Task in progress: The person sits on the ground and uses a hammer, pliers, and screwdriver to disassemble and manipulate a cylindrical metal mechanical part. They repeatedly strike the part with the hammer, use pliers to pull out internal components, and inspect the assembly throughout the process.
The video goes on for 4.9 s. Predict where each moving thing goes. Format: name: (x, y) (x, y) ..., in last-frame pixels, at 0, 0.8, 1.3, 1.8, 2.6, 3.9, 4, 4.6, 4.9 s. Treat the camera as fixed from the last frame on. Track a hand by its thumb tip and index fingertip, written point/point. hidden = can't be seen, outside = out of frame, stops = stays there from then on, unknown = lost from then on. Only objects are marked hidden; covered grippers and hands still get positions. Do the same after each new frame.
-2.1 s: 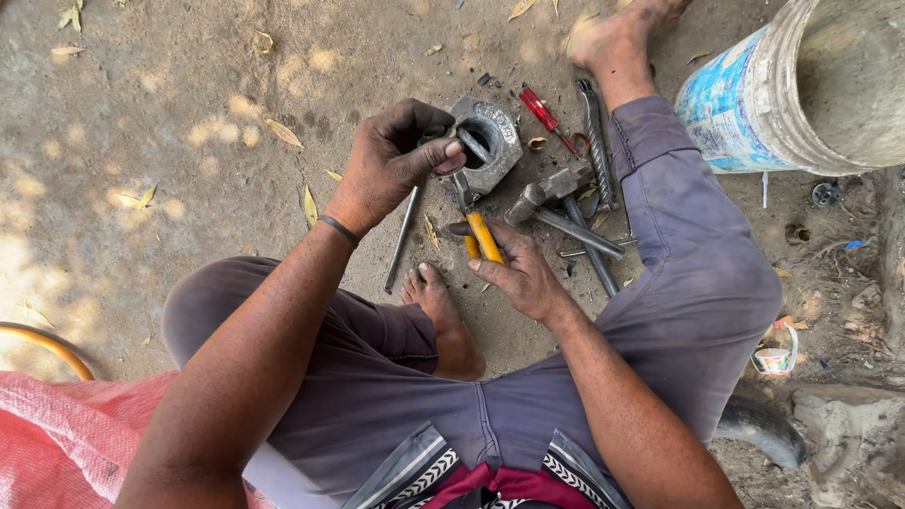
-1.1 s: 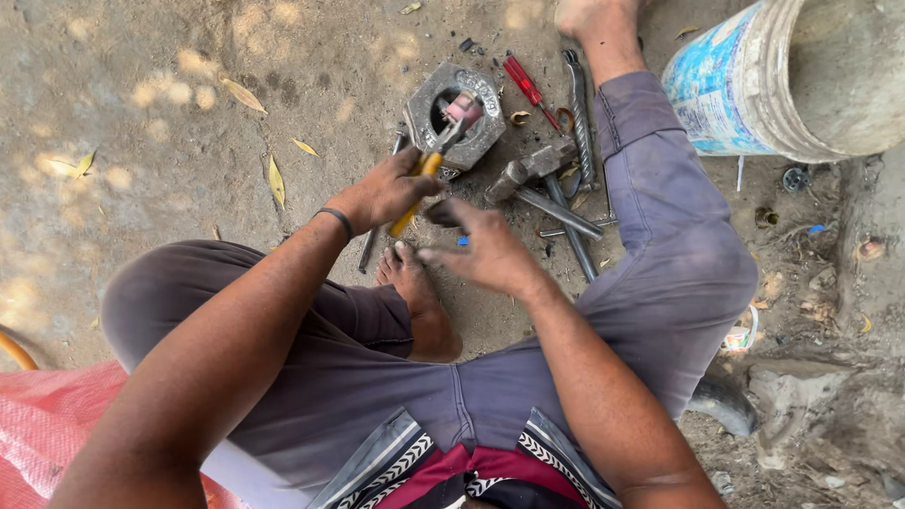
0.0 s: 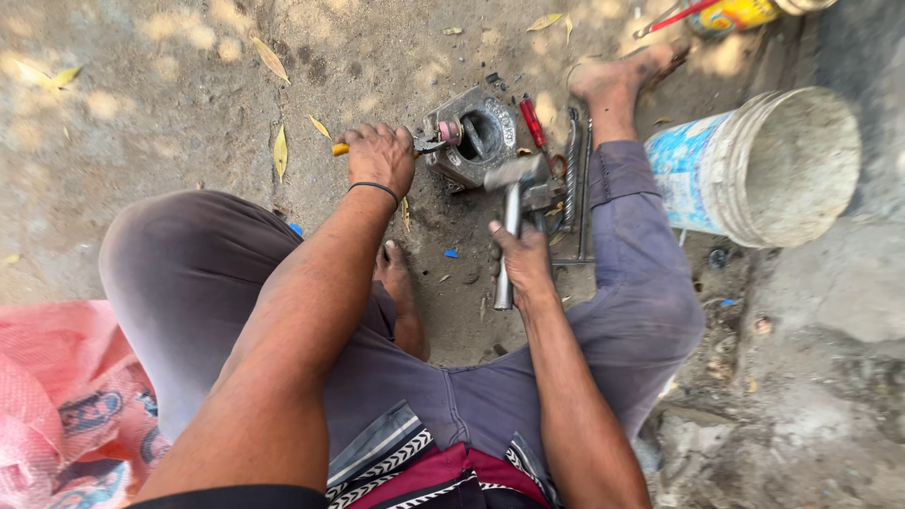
yellow-handled pliers: (403, 144) (391, 142) (405, 153) (390, 149) (371, 147) (416, 157) (414, 149) (400, 140) (404, 139)
hammer with shiny steel handle: (512, 215) (516, 172) (511, 180) (505, 189) hidden (557, 166) (588, 158) (521, 158) (520, 175)
cylindrical part with copper coil: (447, 133) (448, 130) (449, 136) (421, 134) (449, 125) (443, 128) (448, 121) stops
left hand: (402, 150)/(390, 140) (404, 139)/(398, 126) (398, 179)/(404, 171) (383, 173)/(381, 161) (402, 145)/(395, 136) (408, 172)/(402, 166) (410, 162)/(402, 154) (398, 138)/(389, 130) (398, 136)/(391, 127)
right hand: (497, 221)/(501, 228) (480, 195)/(484, 215) (719, 159)/(743, 165) (473, 203)/(483, 218) (755, 118)/(774, 121) (509, 189)/(517, 198) (534, 172)/(538, 187) (482, 172)/(499, 192) (470, 206)/(478, 220)

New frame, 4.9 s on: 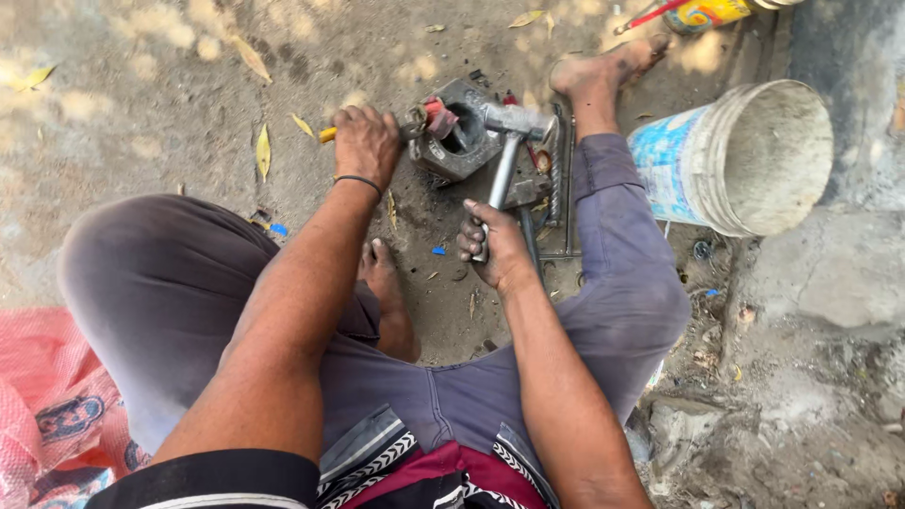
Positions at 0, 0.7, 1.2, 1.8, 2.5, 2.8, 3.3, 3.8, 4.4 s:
yellow-handled pliers: (389, 133) (476, 182) (445, 211) (470, 244) (450, 207) (475, 213) stops
hammer with shiny steel handle: (505, 167) (558, 238) stops
cylindrical part with copper coil: (436, 119) (521, 154) (489, 137) (512, 209) (537, 209) (503, 206) (483, 207) (484, 215) (480, 198)
pink plastic casing piece: hidden (513, 162) (696, 317) (674, 341) stops
left hand: (383, 131)/(376, 123) (442, 183)/(447, 161) (414, 225)/(433, 209) (421, 257)/(454, 238) (409, 221)/(418, 205) (475, 227)/(488, 184) (476, 200)/(472, 189) (477, 241)/(484, 196) (478, 218)/(478, 185)
right hand: (457, 199)/(465, 214) (518, 175)/(530, 180) (696, 334)/(711, 335) (502, 225)/(519, 195) (553, 208)/(540, 202) (516, 206)/(509, 208) (502, 209)/(491, 203) (508, 207)/(487, 212) (498, 208)/(494, 191)

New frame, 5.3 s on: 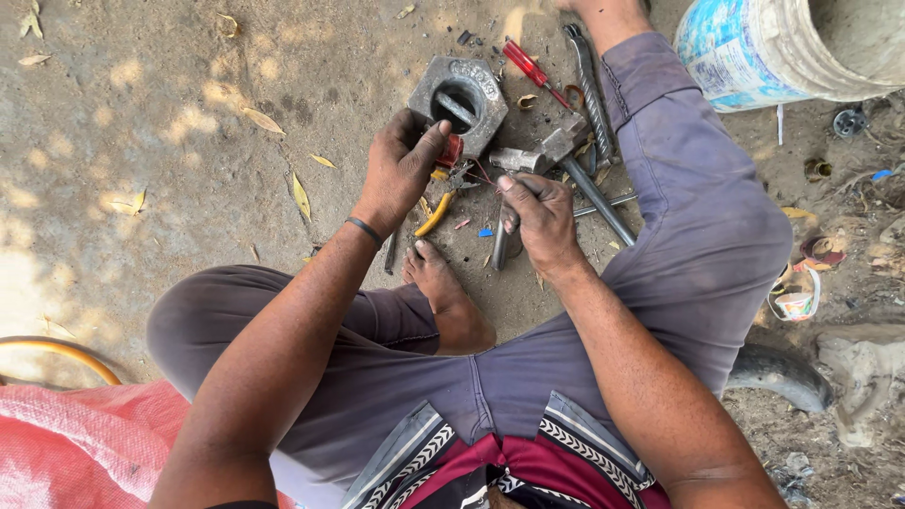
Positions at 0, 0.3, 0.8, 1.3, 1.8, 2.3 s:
cylindrical part with copper coil: (447, 148) (458, 148) (468, 180) (420, 130) (459, 154) (468, 161)
left hand: (447, 129)/(436, 139) (460, 140)/(455, 126) (472, 176)/(465, 158) (416, 117)/(416, 119) (465, 155)/(448, 142) (472, 177)/(464, 145)
right hand: (502, 182)/(506, 210) (533, 165)/(533, 179) (502, 188)/(498, 178) (542, 182)/(535, 177) (477, 202)/(491, 148) (500, 183)/(498, 169)

